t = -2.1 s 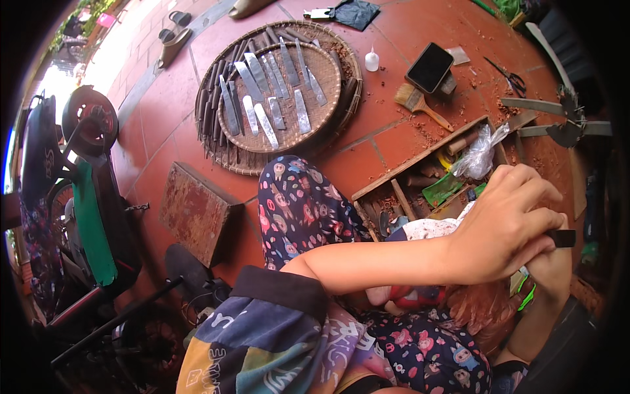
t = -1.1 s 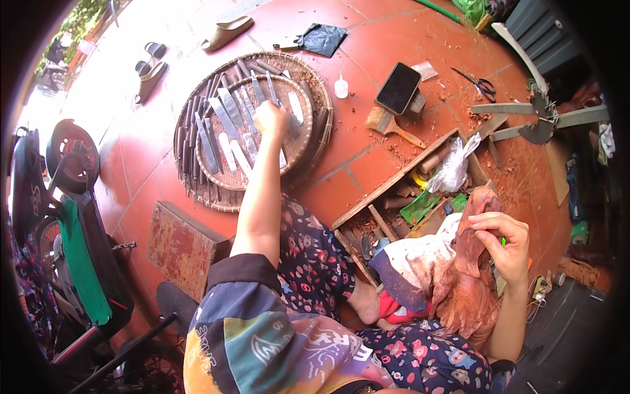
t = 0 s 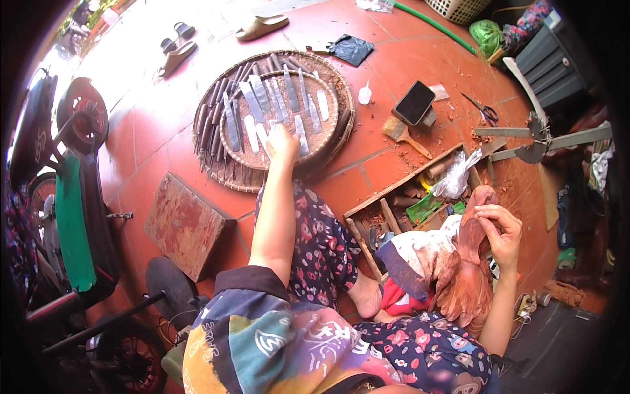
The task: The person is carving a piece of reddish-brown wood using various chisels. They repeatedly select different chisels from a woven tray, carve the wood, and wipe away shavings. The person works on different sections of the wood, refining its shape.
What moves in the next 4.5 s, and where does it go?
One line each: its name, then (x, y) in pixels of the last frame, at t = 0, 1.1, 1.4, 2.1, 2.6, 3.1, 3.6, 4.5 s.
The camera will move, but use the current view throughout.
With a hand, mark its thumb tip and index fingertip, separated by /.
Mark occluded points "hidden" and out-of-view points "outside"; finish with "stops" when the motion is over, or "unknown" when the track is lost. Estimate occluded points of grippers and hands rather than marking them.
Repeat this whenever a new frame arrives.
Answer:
long tapered steel chisel: (260, 94) (260, 94) (260, 94) (261, 97) (318, 68) (539, 149) (513, 159) (509, 148)
left hand: (299, 136)/(285, 133) (295, 160)/(290, 160) (301, 163)/(292, 154) (276, 112)/(268, 114) (311, 80)/(312, 82) (485, 193)/(484, 182) (485, 192)/(485, 181) (481, 183)/(471, 174)
right hand: (482, 220)/(480, 215) (493, 190)/(488, 192) (491, 199)/(483, 197) (518, 204)/(511, 204) (538, 177)/(529, 174) (516, 120)/(496, 132) (483, 107)/(471, 137) (483, 92)/(471, 116)

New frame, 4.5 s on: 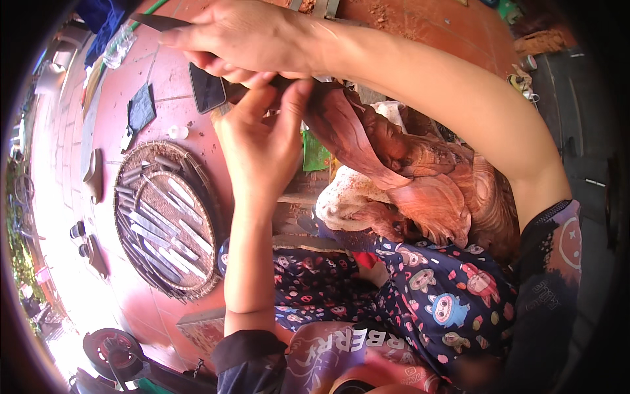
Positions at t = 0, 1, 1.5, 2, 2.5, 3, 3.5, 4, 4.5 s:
long tapered steel chisel: (226, 51) (235, 63) (216, 59) (216, 53) (236, 41) (250, 38) (255, 38) (226, 51) (208, 67)
left hand: (303, 89)/(287, 93) (318, 99)/(303, 93) (308, 95)/(295, 92) (298, 79)/(290, 91) (300, 76)/(279, 95) (306, 71)/(284, 92) (317, 73)/(293, 95) (317, 84)/(294, 106) (303, 87)/(288, 95)
right hand: (152, 53)/(187, 77) (175, 54)/(217, 86) (137, 70)/(201, 87) (145, 54)/(188, 71) (174, 15)/(205, 39) (193, 16)/(218, 35) (210, 17)/(232, 34) (177, 42)/(217, 59) (146, 66)/(199, 76)

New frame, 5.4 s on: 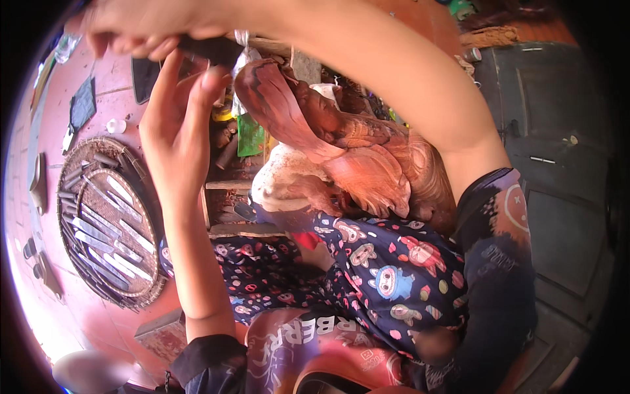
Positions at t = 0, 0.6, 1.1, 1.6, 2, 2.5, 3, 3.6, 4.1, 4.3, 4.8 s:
long tapered steel chisel: (153, 28) (479, 101) (493, 107) (503, 334) (562, 237) (386, 63) (158, 75) (174, 64) (174, 63) (184, 79) (174, 47)
left hand: (217, 70)/(199, 41) (145, 303)/(138, 293) (193, 350)/(192, 355) (166, 309)/(151, 309) (216, 222)/(217, 187) (208, 140)/(206, 61) (265, 99)/(260, 89) (265, 92)/(257, 98) (260, 84)/(249, 77) (265, 91)/(252, 80) (258, 80)/(247, 79)
right hand: (81, 33)/(102, 55) outside/(370, 29) (425, 17)/(396, 41) unknown

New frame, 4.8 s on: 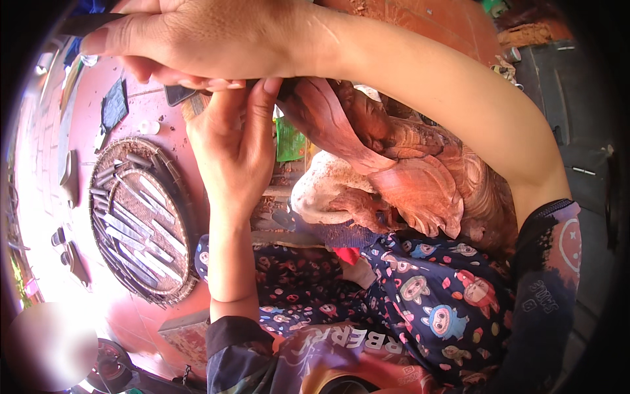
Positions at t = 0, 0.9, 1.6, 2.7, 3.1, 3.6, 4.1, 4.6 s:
long tapered steel chisel: (187, 57) (166, 61) (207, 86) (214, 78) (225, 74) (229, 67) (211, 64) (192, 41)
left hand: (286, 89)/(274, 88) (258, 78)/(259, 72) (290, 89)/(283, 92) (291, 86)/(290, 91) (293, 85)/(295, 95) (284, 77)/(284, 96) (292, 74)/(284, 104) (273, 53)/(273, 77)
right hand: (103, 64)/(146, 85) (95, 76)/(138, 90) (122, 75)/(154, 92) (164, 83)/(172, 78) (167, 92)/(171, 82) (159, 67)/(185, 77) (148, 70)/(174, 81) (132, 38)/(163, 51)

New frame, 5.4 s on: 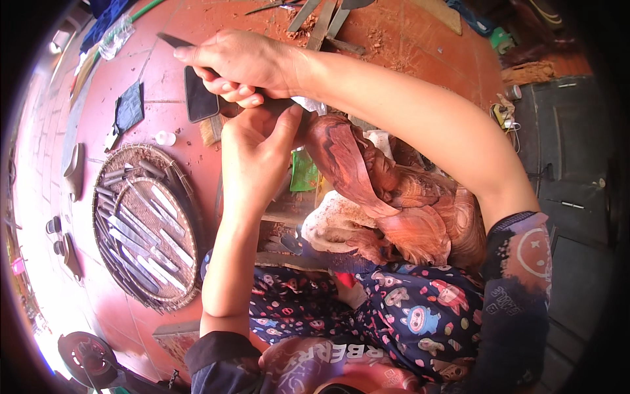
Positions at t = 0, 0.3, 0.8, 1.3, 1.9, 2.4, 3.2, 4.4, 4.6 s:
long tapered steel chisel: (238, 79) (235, 85) (246, 101) (265, 90) (264, 101) (239, 97) (232, 109) (246, 123) (231, 118)
left hand: (304, 111)/(299, 125) (299, 109)/(296, 126) (304, 115)/(305, 131) (315, 109)/(309, 135) (323, 116)/(313, 148) (305, 109)/(306, 140) (305, 122)/(306, 142) (301, 137)/(298, 152) (299, 132)/(298, 133)
right hand: (172, 61)/(209, 81) (168, 73)/(210, 88) (173, 90)/(215, 101) (197, 74)/(224, 85) (204, 85)/(225, 96) (186, 85)/(217, 96) (175, 107)/(208, 117) (187, 119)/(213, 132) (181, 118)/(202, 133)

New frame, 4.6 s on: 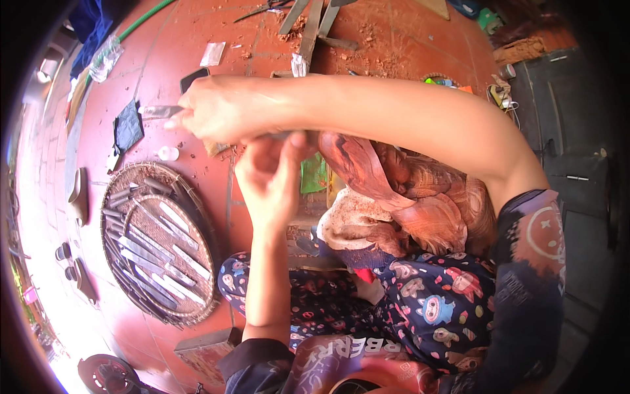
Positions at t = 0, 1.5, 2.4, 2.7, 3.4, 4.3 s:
long tapered steel chisel: (231, 123) (316, 312) (139, 231) (144, 223) stops
left hand: (302, 130)/(302, 131) (327, 195)/(323, 182) (155, 219)/(156, 224) (159, 218)/(160, 232) (160, 286)/(161, 283) (232, 273)/(218, 264)
right hand: (179, 129)/(202, 141) (236, 262)/(228, 252) (377, 179)/(361, 172) (385, 175)/(369, 170) (412, 110)/(387, 86) (426, 126)/(419, 132)

